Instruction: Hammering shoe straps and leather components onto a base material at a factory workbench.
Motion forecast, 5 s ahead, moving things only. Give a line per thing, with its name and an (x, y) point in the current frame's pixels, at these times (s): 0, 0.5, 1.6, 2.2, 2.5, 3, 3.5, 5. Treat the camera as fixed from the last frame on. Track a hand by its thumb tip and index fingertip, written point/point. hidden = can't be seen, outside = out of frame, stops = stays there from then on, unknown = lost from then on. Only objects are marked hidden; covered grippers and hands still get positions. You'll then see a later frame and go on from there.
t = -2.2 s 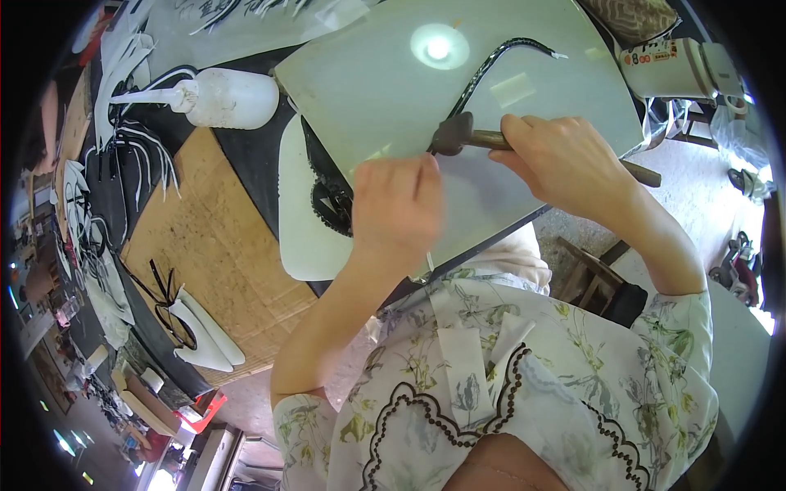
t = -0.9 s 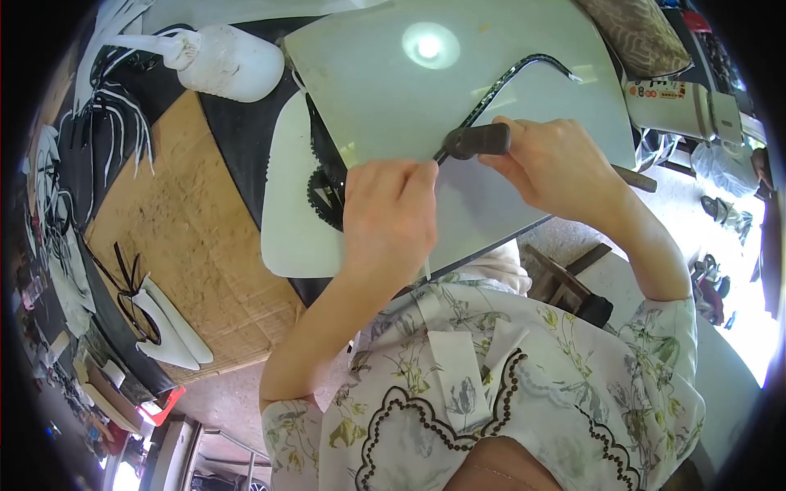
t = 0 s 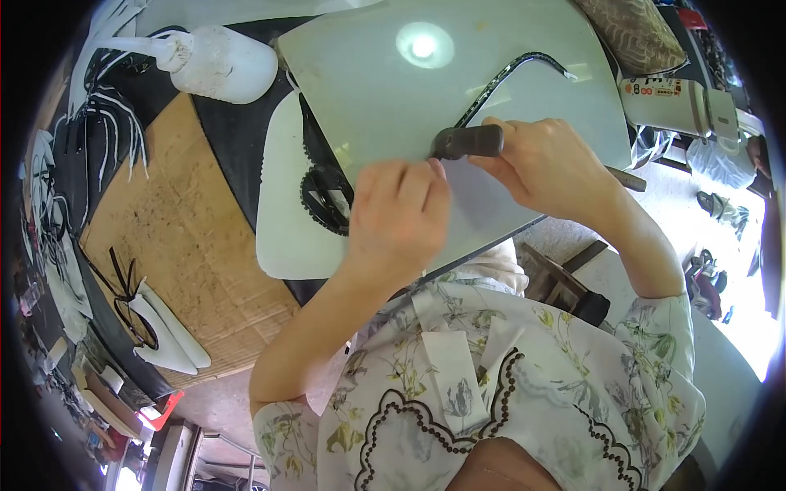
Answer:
hammer with wooden handle: (516, 150) (515, 145) (516, 162) (491, 181) (497, 179) (507, 140) (595, 71) (607, 106)
white shoe upper with black strap: (334, 199) (331, 201) (332, 201) (329, 205) (330, 205) (329, 196) (345, 187) (310, 416)
left hand: (421, 190)/(433, 168) (419, 202)/(424, 175) (410, 207)/(418, 187) (410, 216)/(408, 202) (408, 221)/(409, 208) (407, 213)/(408, 202) (436, 165)/(432, 146) (398, 260)/(419, 300)
right hand: (473, 158)/(505, 151) (468, 153)/(498, 138) (471, 177)/(497, 162) (466, 191)/(481, 173) (468, 189)/(481, 174) (468, 156)/(492, 144) (571, 49)/(583, 57) (566, 219)/(549, 184)

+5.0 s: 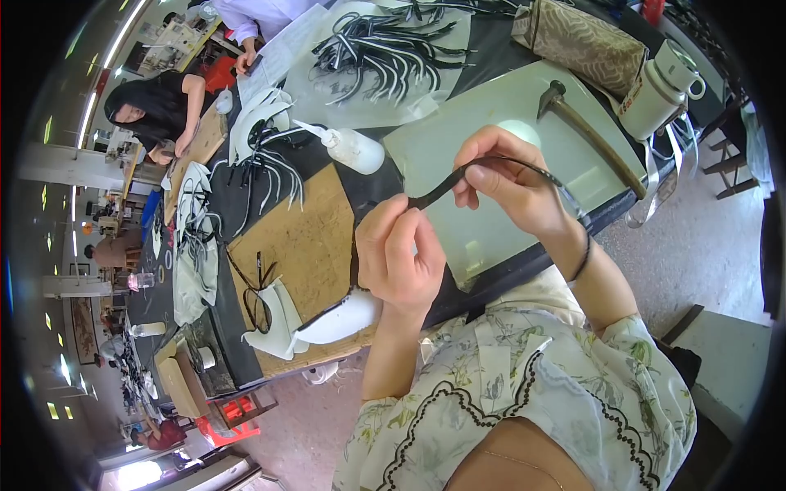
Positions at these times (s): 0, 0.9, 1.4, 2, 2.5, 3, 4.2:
white shoe upper with black strap: (362, 270) (446, 237) (462, 227) (449, 233) (455, 245) (447, 236) (448, 239)
left hand: (415, 206)/(412, 205) (444, 187)/(445, 189) (449, 202)/(450, 188) (449, 203)/(449, 204) (487, 225)/(489, 216) (479, 225)/(490, 217) (480, 242)/(488, 223)
right hand: (468, 169)/(459, 160) (460, 185)/(459, 187) (471, 198)/(471, 195) (460, 203)/(464, 206) (515, 227)/(503, 217) (526, 228)/(509, 214) (575, 128)/(572, 113)

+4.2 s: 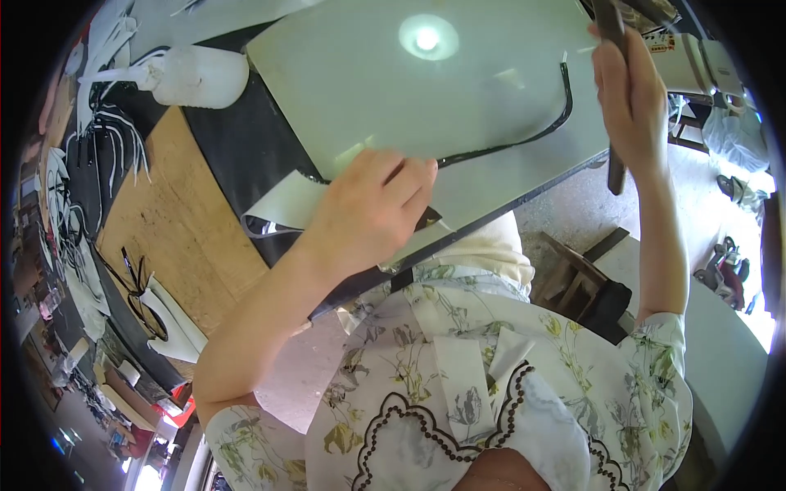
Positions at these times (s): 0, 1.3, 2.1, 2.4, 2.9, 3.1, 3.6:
hammer with wooden handle: (615, 68) (535, 162) (549, 103) (546, 106) (553, 145) (546, 46) (523, 58)
white shoe upper with black strap: (362, 199) (350, 200) (357, 198) (360, 192) (352, 185) (341, 197) (344, 286)
left hand: (413, 200)/(426, 172) (407, 210)/(415, 182) (437, 178)/(447, 162) (434, 187)/(449, 171) (411, 161)/(414, 140) (369, 181)/(365, 168) (270, 212)/(333, 211)
right hand: (586, 58)/(583, 37) (491, 177)/(523, 165) (524, 107)/(552, 115) (524, 111)/(550, 119) (525, 150)/(549, 150) (516, 43)/(542, 47) (412, 80)/(401, 77)

